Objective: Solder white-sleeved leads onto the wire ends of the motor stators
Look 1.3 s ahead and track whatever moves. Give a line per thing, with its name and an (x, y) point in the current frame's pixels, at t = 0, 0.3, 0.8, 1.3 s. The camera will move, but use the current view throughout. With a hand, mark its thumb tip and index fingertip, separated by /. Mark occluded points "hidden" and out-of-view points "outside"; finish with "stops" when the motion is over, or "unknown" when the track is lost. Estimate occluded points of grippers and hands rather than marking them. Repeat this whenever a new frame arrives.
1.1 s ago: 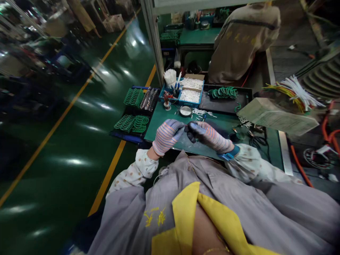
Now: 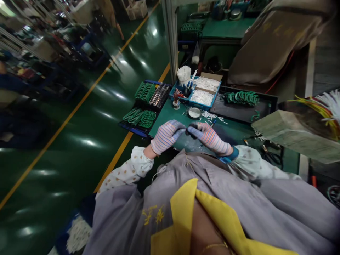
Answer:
small dark motor stator: (188, 132) (183, 135) (192, 122) (196, 134)
left hand: (184, 130)/(185, 129) (176, 137)/(181, 135) (189, 123)/(188, 113) (188, 129)/(195, 133)
right hand: (186, 128)/(190, 134) (183, 134)/(191, 141) (193, 121)/(191, 125) (197, 131)/(200, 140)

